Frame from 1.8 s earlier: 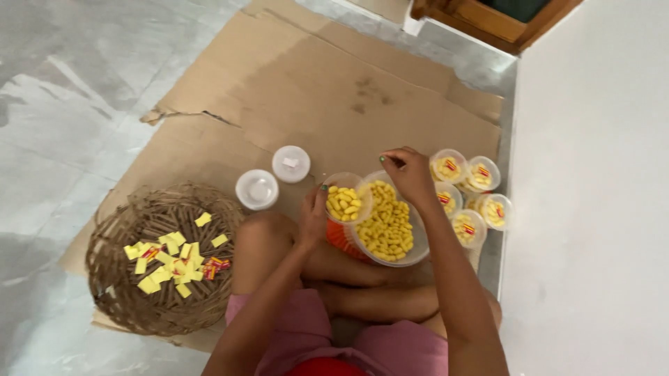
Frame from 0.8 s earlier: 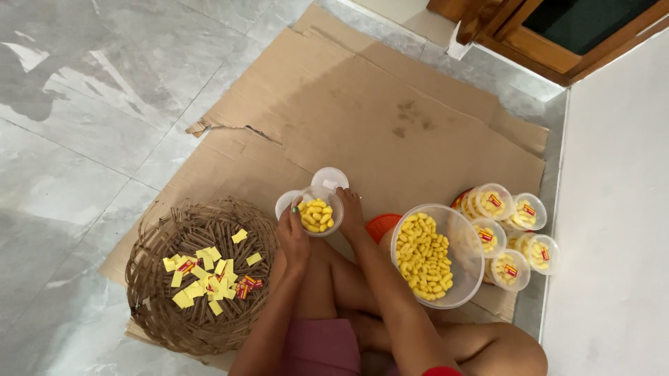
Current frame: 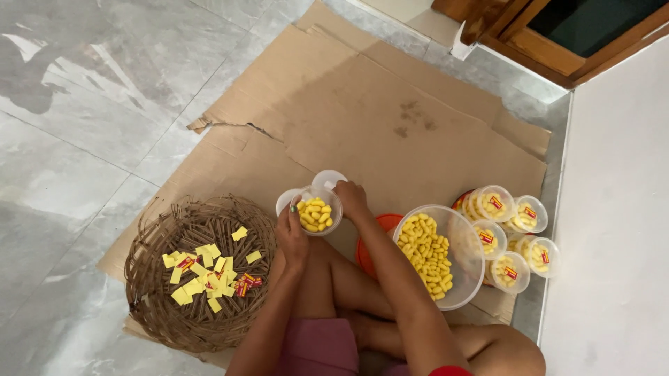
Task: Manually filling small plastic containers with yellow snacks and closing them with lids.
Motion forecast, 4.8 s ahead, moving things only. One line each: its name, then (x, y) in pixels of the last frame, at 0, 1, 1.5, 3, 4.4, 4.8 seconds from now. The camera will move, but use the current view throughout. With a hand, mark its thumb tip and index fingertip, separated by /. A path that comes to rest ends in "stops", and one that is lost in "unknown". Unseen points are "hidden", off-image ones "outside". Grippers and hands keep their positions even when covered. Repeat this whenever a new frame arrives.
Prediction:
small clear plastic container: (317, 212) (327, 214) (396, 239) (460, 266) (456, 257) (452, 265)
clear lid with red and yellow label: (329, 186) (379, 189) (417, 248) (482, 274) (476, 264) (470, 271)
left hand: (292, 207)/(300, 194) (304, 208)/(311, 197) (376, 229)/(385, 224) (457, 248)/(444, 251) (446, 247)/(449, 249) (447, 243)/(438, 246)
right hand: (328, 193)/(338, 197) (411, 176)/(400, 178) (422, 230)/(429, 217) (507, 255)/(473, 248) (491, 242)/(464, 245) (482, 250)/(467, 252)

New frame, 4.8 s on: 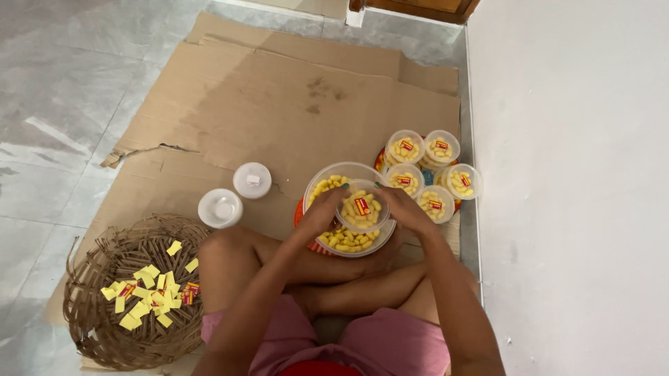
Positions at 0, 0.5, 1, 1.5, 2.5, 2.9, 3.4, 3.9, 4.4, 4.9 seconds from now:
left hand: (348, 190)/(349, 197) (343, 183)/(340, 190) (331, 189)/(343, 196) (356, 189)/(354, 195) (349, 197)/(346, 202) (340, 192)/(339, 194) (341, 202)/(347, 203) (338, 193)/(343, 199) (340, 196)/(347, 201) (335, 191)/(344, 211)
right hand: (378, 186)/(377, 194) (387, 169)/(365, 191) (378, 180)/(367, 192) (377, 187)/(378, 205) (374, 191)/(370, 208) (389, 177)/(370, 193) (380, 182)/(374, 188) (381, 194)/(369, 204) (382, 196)/(363, 197) (394, 200)/(382, 201)

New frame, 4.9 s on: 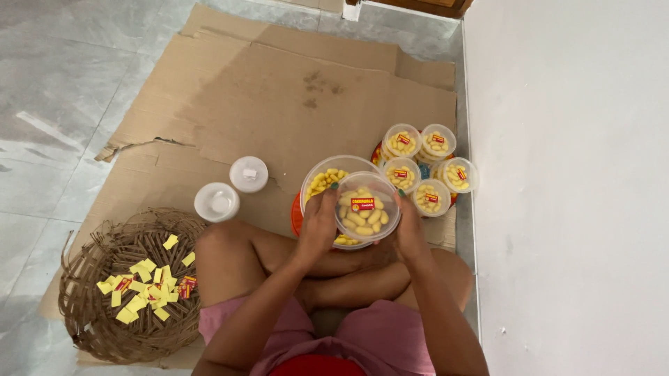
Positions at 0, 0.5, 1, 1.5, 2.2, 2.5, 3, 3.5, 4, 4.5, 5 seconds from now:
small clear plastic container: (365, 209) (372, 213) (370, 214) (369, 214) (366, 210) (352, 204) (382, 206) (464, 163) stops
clear lid with red and yellow label: (366, 206) (373, 210) (371, 211) (370, 211) (366, 207) (352, 200) (383, 204) (466, 161) stops
left hand: (334, 181)/(343, 202) (337, 183)/(345, 207) (338, 179)/(349, 206) (342, 182)/(353, 212) (338, 182)/(348, 208) (327, 185)/(331, 209) (354, 198)/(360, 213) (350, 211)/(355, 205) (352, 214)/(354, 211) (352, 215)/(351, 211) (335, 206)/(340, 199)
right hand: (393, 190)/(381, 192) (411, 189)/(381, 196) (413, 192)/(382, 188) (413, 186)/(380, 192) (407, 180)/(373, 190) (386, 188)/(368, 192) (395, 214)/(392, 206) (481, 180)/(480, 183) (479, 179)/(481, 185) (479, 186)/(485, 191) (368, 186)/(367, 178)

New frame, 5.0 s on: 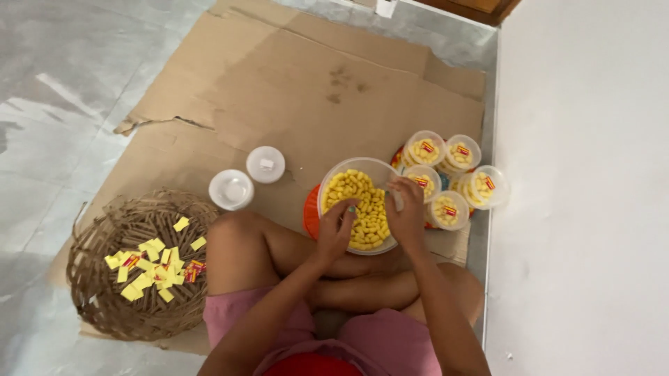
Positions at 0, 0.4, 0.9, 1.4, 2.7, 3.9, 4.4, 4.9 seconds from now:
small clear plastic container: (231, 190) (231, 190) (228, 187) (228, 185) (341, 184) (324, 189) (325, 189) (315, 193)
left hand: (352, 211)/(357, 204) (232, 167)/(227, 161) (211, 188)/(204, 185) (209, 182)/(203, 180) (319, 178)/(318, 171) (303, 181)/(303, 171) (304, 185)/(303, 178) (301, 186)/(306, 184)
right hand: (388, 194)/(388, 186) (385, 197)/(378, 193) (384, 198)/(377, 192) (384, 197)/(377, 192) (379, 199)/(374, 194) (344, 204)/(343, 193) stops

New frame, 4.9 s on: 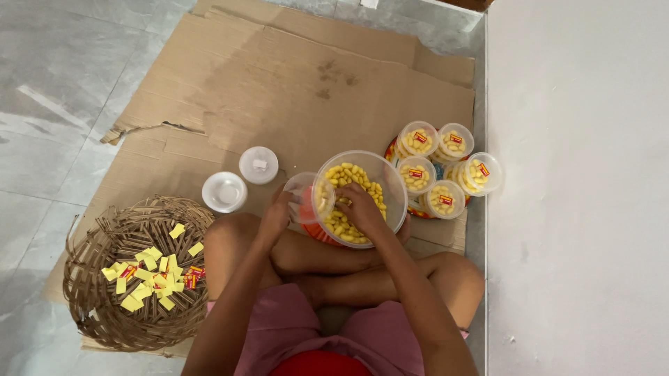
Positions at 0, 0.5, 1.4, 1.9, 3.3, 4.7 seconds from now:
small clear plastic container: (308, 197) (311, 201) (339, 211) (338, 206) (330, 207) (339, 204)
handful of yellow snacks: (344, 202) (341, 204) (331, 211) (331, 200) (324, 199) (332, 199)
left hand: (293, 191)/(299, 188) (287, 185)/(303, 201) (318, 199)/(330, 215) (310, 193)/(327, 193) (305, 192)/(322, 189) (313, 190)/(329, 190)
right hand: (340, 203)/(335, 192) (339, 204)/(335, 198) (331, 223)/(330, 218) (375, 185)/(366, 177) (354, 192)/(357, 181) (386, 195)/(375, 182)

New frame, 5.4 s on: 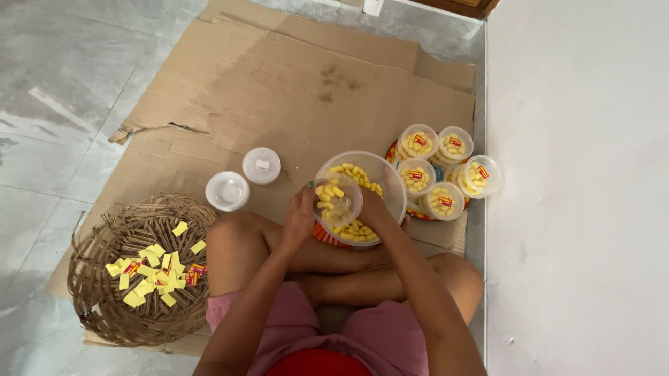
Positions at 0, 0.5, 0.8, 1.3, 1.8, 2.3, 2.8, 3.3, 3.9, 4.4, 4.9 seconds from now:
handful of yellow snacks: hidden hidden hidden hidden hidden (378, 174) (343, 204) (340, 211) (335, 211) stops
left hand: (310, 182)/(326, 184) (309, 183)/(326, 183) (307, 183)/(324, 184) (309, 183)/(325, 184) (311, 185)/(327, 185) (317, 190)/(331, 189) (321, 188)/(329, 203) (321, 184)/(331, 199) (312, 185)/(327, 183) stops
right hand: (344, 203)/(345, 192) (343, 203)/(345, 191) (344, 201)/(346, 191) (344, 201)/(346, 192) (346, 210)/(346, 196) (382, 189)/(379, 168) (355, 218)/(347, 205) (352, 220)/(343, 213) (384, 173)/(378, 161) (342, 217)/(342, 200) (336, 211)/(338, 197)

